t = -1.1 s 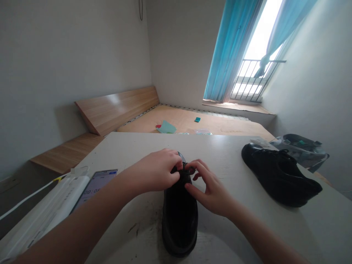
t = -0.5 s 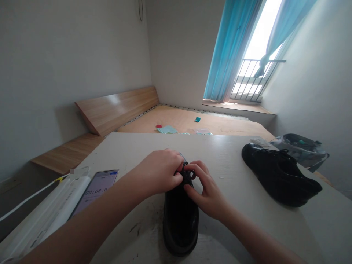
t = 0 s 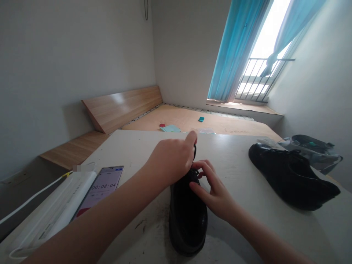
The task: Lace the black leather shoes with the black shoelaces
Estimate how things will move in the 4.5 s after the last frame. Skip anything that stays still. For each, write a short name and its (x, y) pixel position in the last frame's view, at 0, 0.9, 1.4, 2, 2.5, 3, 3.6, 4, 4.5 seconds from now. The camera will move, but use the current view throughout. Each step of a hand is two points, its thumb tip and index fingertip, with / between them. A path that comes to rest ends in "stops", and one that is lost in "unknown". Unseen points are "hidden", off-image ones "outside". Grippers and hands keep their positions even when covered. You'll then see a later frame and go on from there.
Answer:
black leather shoe: (188, 205) (188, 206) (187, 205) (185, 205) (181, 205) (181, 205) (183, 205) (182, 206) (179, 208)
black shoelace: (194, 155) (188, 171) (193, 154) (189, 159) (189, 141) (187, 149) (185, 165) (187, 160) (194, 154)
left hand: (188, 149)/(191, 147) (187, 170)/(183, 171) (203, 124)/(193, 160) (188, 164)/(185, 167) (192, 135)/(183, 158) (192, 156)/(189, 173) (184, 162)/(181, 169) (185, 166)/(179, 166) (184, 167)/(179, 168)
right hand: (192, 183)/(190, 169) (197, 174)/(191, 167) (197, 173)/(191, 168) (192, 154)/(192, 155) (193, 142)/(203, 157) (189, 156)/(193, 164) (185, 157)/(191, 163) (184, 153)/(189, 162) (192, 147)/(204, 153)

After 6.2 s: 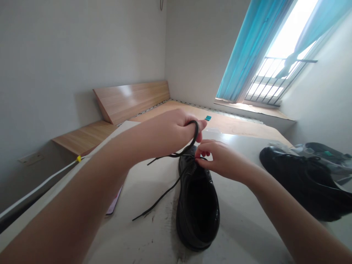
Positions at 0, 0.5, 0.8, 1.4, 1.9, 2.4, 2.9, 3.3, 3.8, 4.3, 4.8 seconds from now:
black shoelace: (192, 142) (202, 143) (219, 133) (213, 171) (208, 147) (253, 119) (210, 133) (205, 140) (196, 141) (214, 141) (220, 171)
left hand: (204, 126)/(196, 145) (194, 155)/(191, 161) (221, 119)/(212, 141) outside (199, 156)/(194, 159) (221, 154)/(219, 164) (216, 121)/(215, 134) (192, 141)/(186, 147) (175, 139)/(170, 145) (210, 143)/(213, 148) (199, 186)/(201, 164)
right hand: (199, 161)/(198, 163) (206, 140)/(208, 140) (221, 122)/(229, 136) (197, 157)/(197, 158) (208, 130)/(210, 142) (334, 92)/(281, 91) (210, 138)/(206, 135) (206, 141)/(209, 151) (202, 145)/(199, 151) (210, 126)/(203, 136) (209, 160)/(214, 163)

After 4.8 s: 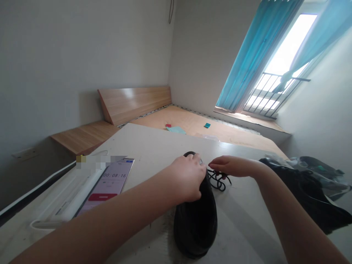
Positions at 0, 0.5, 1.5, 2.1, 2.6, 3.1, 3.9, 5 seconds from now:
left hand: (199, 192)/(201, 171) (201, 164)/(199, 168) (194, 169)/(198, 166) (191, 170)/(197, 168) (190, 171)/(202, 169) (192, 182)/(204, 177) (196, 165)/(187, 172) (184, 163)/(194, 164)
right hand: (209, 167)/(212, 170) (208, 174)/(206, 180) (191, 188)/(184, 181) (192, 179)/(187, 177) unknown

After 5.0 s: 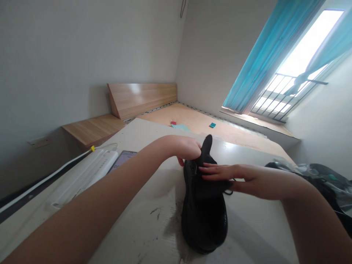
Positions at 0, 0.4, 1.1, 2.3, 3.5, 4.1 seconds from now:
black shoelace: (229, 189) (229, 189) (229, 189) (229, 189) (209, 168) hidden
black insole: (210, 176) (214, 193) (215, 193) (214, 197) (215, 202) (215, 199)
left hand: (195, 161)/(204, 162) (207, 156)/(205, 146) (201, 174)/(204, 171) (209, 168)/(211, 162) (200, 162)/(194, 168) (205, 175)/(203, 180)
right hand: (222, 181)/(206, 176) (226, 193)/(197, 182) (224, 185)/(211, 170) (221, 175)/(217, 165) (213, 168)/(211, 167) (220, 155)/(212, 158)

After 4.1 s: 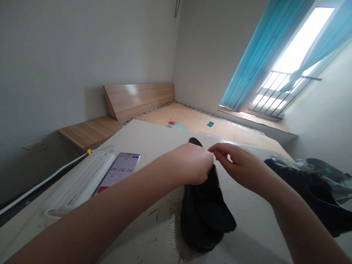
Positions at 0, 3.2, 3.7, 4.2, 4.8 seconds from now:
black leather shoe: (199, 206) (149, 127) stops
black leather shoe: (311, 193) (309, 198) (281, 193) (223, 230) (205, 222)
black insole: (213, 198) (135, 115) stops
right hand: (217, 154)/(209, 157) (327, 215)/(337, 208) (282, 207)/(282, 192) outside/(194, 233) outside

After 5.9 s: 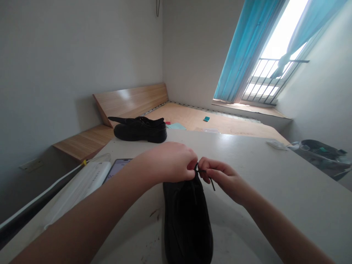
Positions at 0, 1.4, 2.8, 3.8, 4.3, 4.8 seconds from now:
black shoelace: (199, 171) (197, 154) (200, 167) (195, 170) (200, 152) (197, 153)
left hand: (192, 173)/(187, 176) (197, 146)/(185, 158) (214, 155)/(197, 172) (195, 171)/(194, 171) (204, 133)/(203, 144) (184, 159)/(177, 163)
right hand: (203, 171)/(207, 178) (197, 178)/(192, 165) (196, 171)/(192, 172) (200, 167)/(199, 170) (198, 166)/(192, 168) (205, 159)/(201, 169)

